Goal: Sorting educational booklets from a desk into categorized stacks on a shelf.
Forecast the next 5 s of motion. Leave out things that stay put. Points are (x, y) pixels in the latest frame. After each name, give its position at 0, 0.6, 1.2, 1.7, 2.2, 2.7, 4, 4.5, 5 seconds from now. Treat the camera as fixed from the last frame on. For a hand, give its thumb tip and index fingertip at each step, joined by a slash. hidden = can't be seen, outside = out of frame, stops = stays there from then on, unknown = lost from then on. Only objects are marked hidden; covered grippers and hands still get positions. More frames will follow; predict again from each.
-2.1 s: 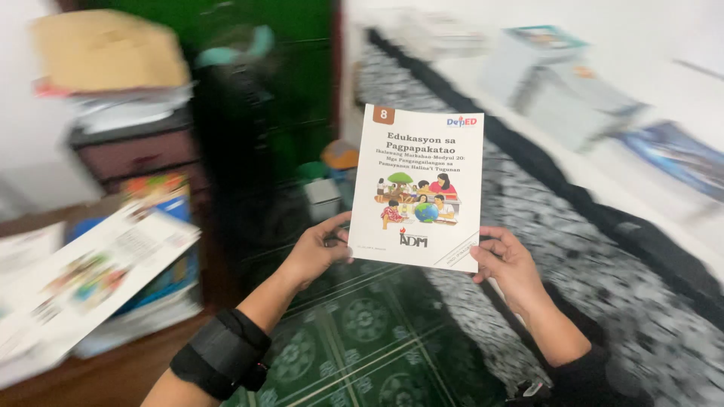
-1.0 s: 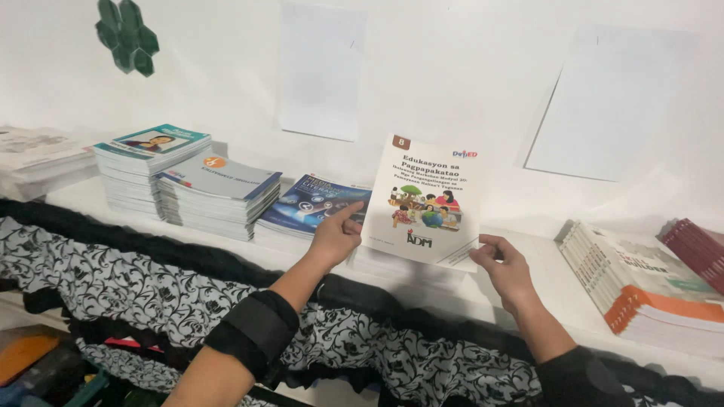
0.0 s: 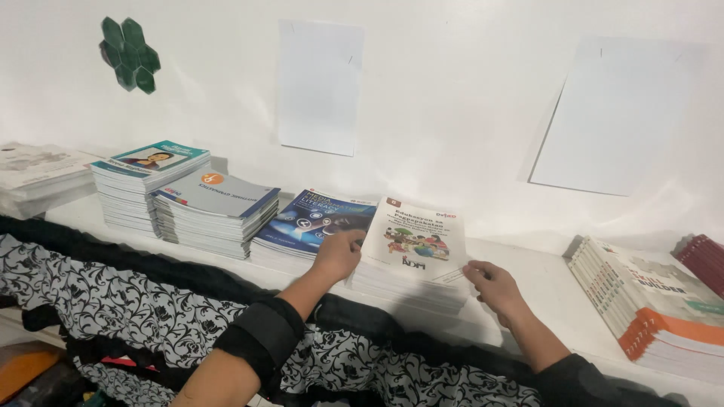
left hand: (356, 252)/(366, 235) (361, 265)/(361, 253) (358, 260)/(359, 256) (330, 271)/(332, 263) outside unknown
right hand: (466, 269)/(469, 266) (458, 293)/(465, 281) (462, 292)/(464, 282) (426, 288)/(426, 270) (157, 402)/(145, 379) unknown

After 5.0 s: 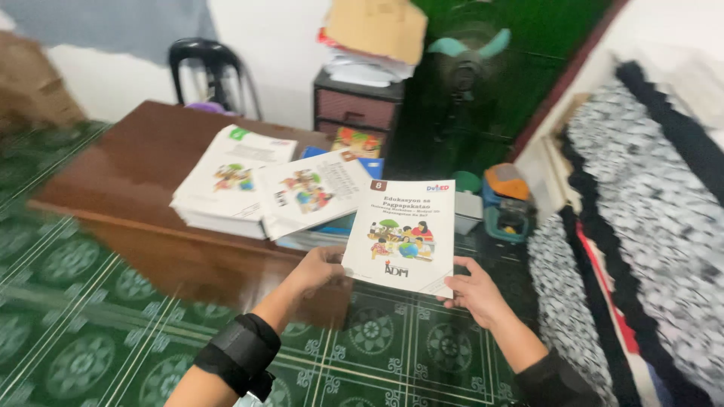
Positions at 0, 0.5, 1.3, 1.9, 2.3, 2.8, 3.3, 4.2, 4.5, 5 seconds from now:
white Edukasyon sa Pagpapakatao booklet: (402, 235) (622, 273) outside outside outside outside outside stops
left hand: (347, 272)/(357, 255) (503, 287)/(526, 260) outside outside outside outside outside outside outside outside
right hand: (446, 277)/(448, 263) (661, 369)/(669, 343) outside outside outside outside outside outside outside outside

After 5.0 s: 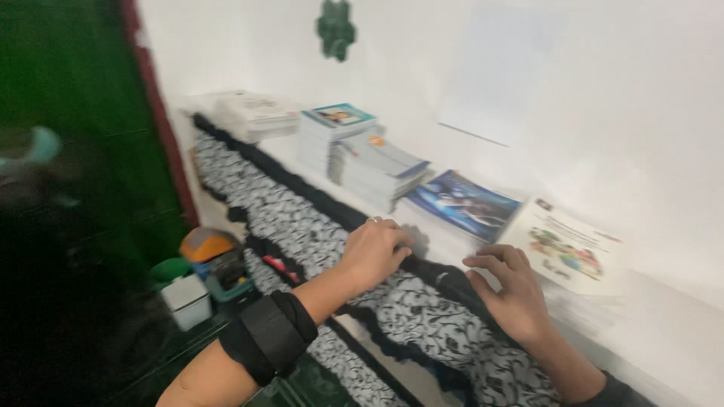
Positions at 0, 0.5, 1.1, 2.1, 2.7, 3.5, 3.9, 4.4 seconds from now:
left hand: (406, 253)/(408, 245) (204, 301)/(206, 291) outside outside outside outside outside outside
right hand: (470, 276)/(469, 263) (265, 302)/(259, 292) outside outside outside outside outside outside

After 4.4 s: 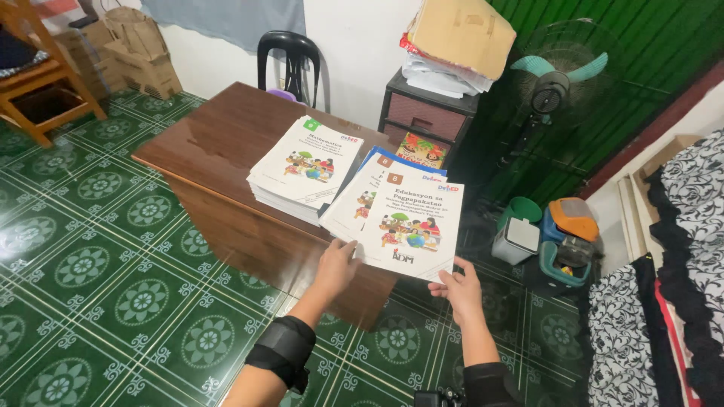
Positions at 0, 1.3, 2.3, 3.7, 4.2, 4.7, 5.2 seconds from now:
white Edukasyon sa Pagpapakatao booklet: (412, 224) (533, 227) outside hidden hidden hidden hidden
left hand: (357, 262)/(355, 243) (447, 260)/(457, 242) outside outside outside outside outside
right hand: (441, 271)/(450, 258) (569, 307)/(584, 288) unknown

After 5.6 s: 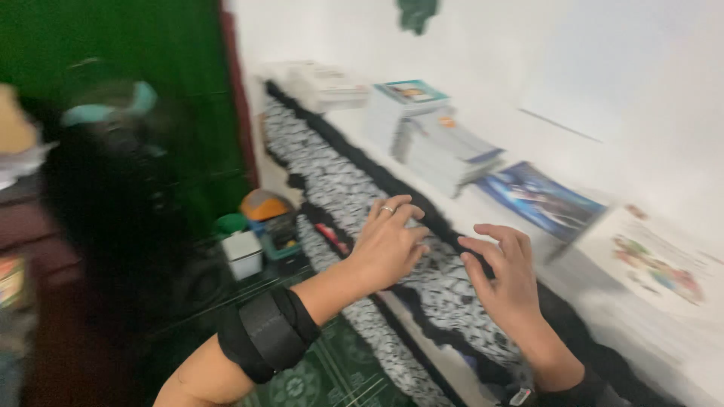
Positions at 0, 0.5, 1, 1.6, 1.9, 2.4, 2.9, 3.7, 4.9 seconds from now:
white Edukasyon sa Pagpapakatao booklet: hidden outside outside outside outside (43, 362) (187, 289) (525, 252) (677, 264)
left hand: (421, 250)/(425, 233) (191, 298)/(186, 276) outside outside outside outside (132, 393)/(99, 343) (432, 301)/(441, 257) (595, 261)/(599, 247)
right hand: (464, 258)/(462, 242) (215, 288)/(203, 275) (0, 395)/outside outside/(46, 382) (46, 393)/(73, 372) (130, 358)/(135, 346) (262, 314)/(267, 302) (590, 329)/(593, 315) outside

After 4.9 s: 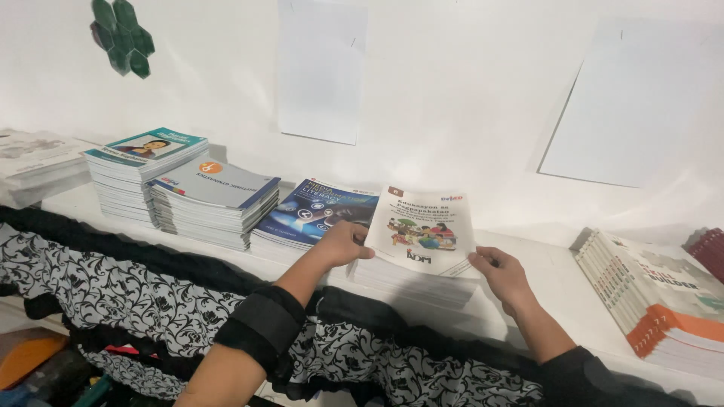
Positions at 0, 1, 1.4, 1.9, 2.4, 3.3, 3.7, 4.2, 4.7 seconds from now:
left hand: (372, 255)/(372, 240) (364, 252)/(363, 243) (365, 254)/(363, 246) (335, 269)/(335, 258) (153, 388)/(153, 370) unknown
right hand: (471, 256)/(477, 252) (467, 283)/(468, 274) (469, 283)/(468, 276) (432, 282)/(431, 264) (219, 364)/(207, 349) unknown

